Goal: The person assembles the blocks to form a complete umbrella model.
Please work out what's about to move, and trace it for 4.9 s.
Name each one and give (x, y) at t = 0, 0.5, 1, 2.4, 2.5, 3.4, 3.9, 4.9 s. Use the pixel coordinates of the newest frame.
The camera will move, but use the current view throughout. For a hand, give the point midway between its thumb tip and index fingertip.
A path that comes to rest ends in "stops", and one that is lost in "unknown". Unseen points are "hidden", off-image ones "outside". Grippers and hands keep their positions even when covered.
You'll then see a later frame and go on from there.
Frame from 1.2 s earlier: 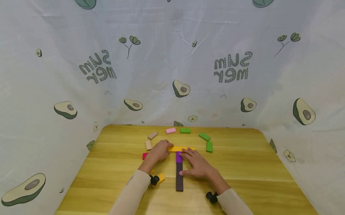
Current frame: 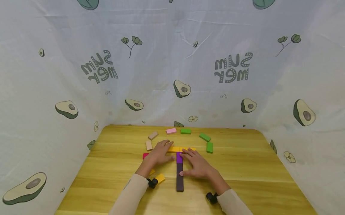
left hand: (181, 151) (185, 163) (188, 164) stops
right hand: (186, 164) (186, 164) (187, 163) (190, 158) (193, 156) (215, 147) (216, 149) (210, 150)

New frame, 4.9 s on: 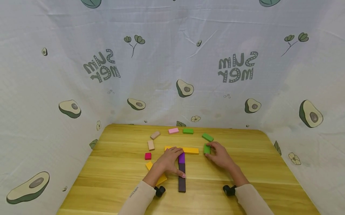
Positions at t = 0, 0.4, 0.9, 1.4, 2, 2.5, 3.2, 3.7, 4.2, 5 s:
right hand: (213, 150) (209, 149) (208, 150) (207, 150) (207, 150) (208, 150) (208, 149) (214, 138) stops

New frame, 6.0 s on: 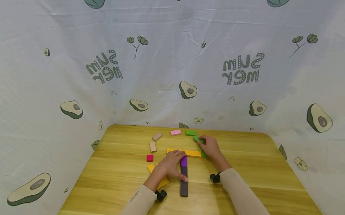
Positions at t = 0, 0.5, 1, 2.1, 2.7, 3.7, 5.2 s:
right hand: (205, 141) (204, 143) (204, 143) (206, 143) (206, 143) (207, 143) (201, 135)

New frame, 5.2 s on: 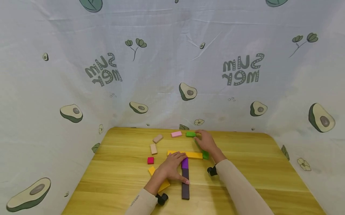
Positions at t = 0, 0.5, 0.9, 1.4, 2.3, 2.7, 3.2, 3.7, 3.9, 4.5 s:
right hand: (201, 136) (198, 139) (197, 141) (197, 143) (198, 144) (198, 144) (201, 146) (204, 149) stops

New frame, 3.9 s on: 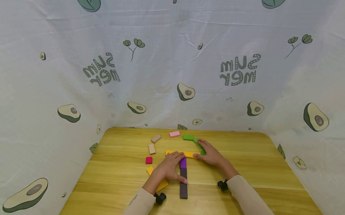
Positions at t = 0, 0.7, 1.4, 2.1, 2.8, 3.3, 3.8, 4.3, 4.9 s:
natural wood block: (152, 149) (152, 149) (152, 148) (152, 148) (153, 148) (159, 149) (162, 149) stops
left hand: (193, 169) (193, 168) (172, 154) (159, 149) (160, 150) (166, 149) stops

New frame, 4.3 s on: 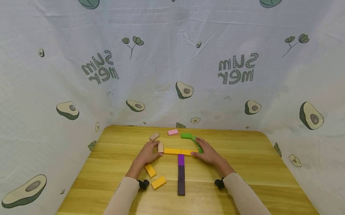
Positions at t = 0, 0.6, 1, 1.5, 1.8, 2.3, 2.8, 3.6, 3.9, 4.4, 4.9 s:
natural wood block: (155, 137) (155, 137) (155, 137) (155, 137) (155, 137) (155, 137) (155, 136) (155, 137) (158, 136) (165, 137) (166, 139)
left hand: (167, 148) (167, 149) (168, 149) (167, 148) (168, 148) (163, 141) (160, 136) (160, 138) (163, 138) (171, 139) (172, 140)

